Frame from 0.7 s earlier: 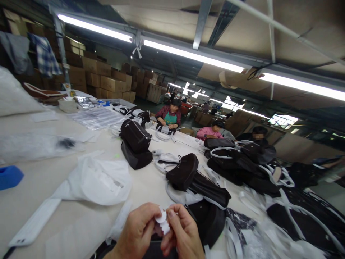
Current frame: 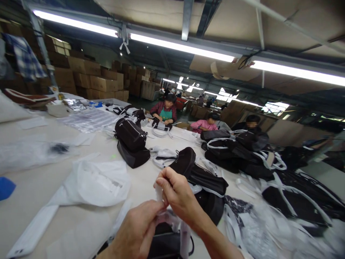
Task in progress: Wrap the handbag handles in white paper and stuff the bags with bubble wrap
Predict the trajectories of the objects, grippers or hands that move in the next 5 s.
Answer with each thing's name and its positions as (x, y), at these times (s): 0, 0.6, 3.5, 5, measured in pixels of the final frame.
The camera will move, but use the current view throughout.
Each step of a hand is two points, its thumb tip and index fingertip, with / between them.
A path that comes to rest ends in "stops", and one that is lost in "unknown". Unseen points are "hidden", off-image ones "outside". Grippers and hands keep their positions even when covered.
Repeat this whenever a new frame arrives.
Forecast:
black handbag with white-wrapped handles: (157, 243) (143, 225) (135, 219) (128, 227)
white serrated plastic tie: (160, 194) (142, 163) (151, 167) (151, 167)
left hand: (158, 219)/(168, 212) (144, 185)/(155, 186) (171, 225)/(175, 236) (178, 235)/(181, 241)
right hand: (159, 177)/(160, 186) (189, 208)/(188, 200) unknown

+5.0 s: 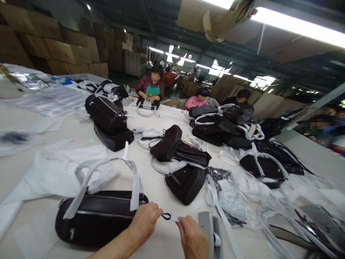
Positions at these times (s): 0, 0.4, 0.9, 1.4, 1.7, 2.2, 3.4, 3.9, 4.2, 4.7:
small white paper sleeve: (175, 219) (171, 217) (167, 221) (169, 222) (165, 226) (176, 223) (175, 218) (176, 221) (177, 222) (169, 218)
right hand: (178, 221)/(177, 222) (174, 218)/(172, 221) (167, 224)/(165, 222) (164, 219)/(165, 214) (167, 225)/(166, 209) (173, 220)/(176, 227) (175, 221)/(173, 219) (173, 221)/(174, 228) (175, 221)/(174, 225) (172, 215)/(168, 220)

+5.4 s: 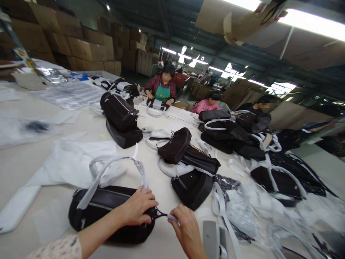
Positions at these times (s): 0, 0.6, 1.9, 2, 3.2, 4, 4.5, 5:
black handbag with white-wrapped handles: (112, 213) (110, 213) (107, 214) (107, 214) (106, 212) (111, 205) (110, 206) (101, 209)
small white paper sleeve: (172, 218) (160, 215) (154, 211) (153, 210) (155, 206) (160, 208) stops
left hand: (151, 223)/(158, 208) (147, 218)/(160, 198) (147, 212)/(153, 211) (147, 210)/(153, 212) (147, 209)/(152, 212) (151, 204)/(151, 209) (150, 203)/(151, 207) (149, 202)/(150, 206)
right hand: (170, 219)/(171, 220) (162, 218)/(160, 209) (155, 211)/(152, 208) (155, 210)/(152, 207) (154, 208)/(153, 207) outside outside unknown

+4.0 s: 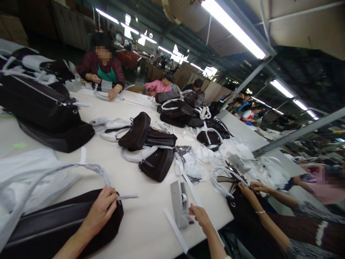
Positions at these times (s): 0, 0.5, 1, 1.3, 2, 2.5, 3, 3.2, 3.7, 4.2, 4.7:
black handbag with white-wrapped handles: (58, 229) (57, 231) (43, 242) (49, 242) (50, 240) (53, 241) (53, 240) (54, 242) (55, 241) (55, 242) (52, 244)
small white paper sleeve: (128, 197) (128, 196) (127, 197) (128, 196) (126, 191) (126, 194) (126, 193) (125, 192) (123, 191) (126, 194) (124, 191)
left hand: (117, 199)/(118, 203) (116, 198)/(118, 202) (115, 198)/(117, 201) (114, 200)/(117, 205) (114, 200)/(114, 207) (113, 199)/(114, 206) (113, 198)/(112, 205) (113, 198)/(112, 205) (114, 197)/(113, 205) stops
right hand: (192, 202)/(191, 211) (192, 212)/(193, 219) unknown

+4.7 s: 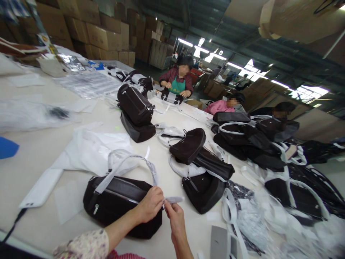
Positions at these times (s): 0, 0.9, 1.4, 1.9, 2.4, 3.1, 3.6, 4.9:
black handbag with white-wrapped handles: (122, 206) (119, 205) (119, 204) (119, 206) (120, 205) (118, 208) (115, 210) (115, 209)
small white paper sleeve: (173, 199) (170, 202) (171, 201) (169, 202) (169, 199) (169, 201) (165, 213) (163, 211)
left hand: (163, 201)/(163, 207) (159, 198)/(158, 207) (160, 197)/(159, 206) (159, 199)/(159, 206) (159, 199)/(159, 206) (159, 202)/(156, 212) (153, 211)/(157, 211) (152, 209)/(157, 204)
right hand: (164, 199)/(165, 209) (161, 206)/(159, 210) (167, 231)/(169, 219) (160, 206)/(162, 201) (162, 198)/(165, 201) (162, 206)/(168, 207) (157, 216)/(158, 211) (159, 209)/(162, 202)

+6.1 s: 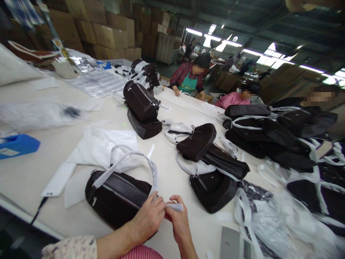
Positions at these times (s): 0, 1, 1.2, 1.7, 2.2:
black handbag with white-wrapped handles: (121, 204) (123, 206) (121, 203) (120, 197) (133, 167)
left hand: (165, 210)/(166, 211) (162, 206)/(165, 209) (163, 206)/(165, 210) (119, 179)/(121, 167) (114, 148)/(112, 139)

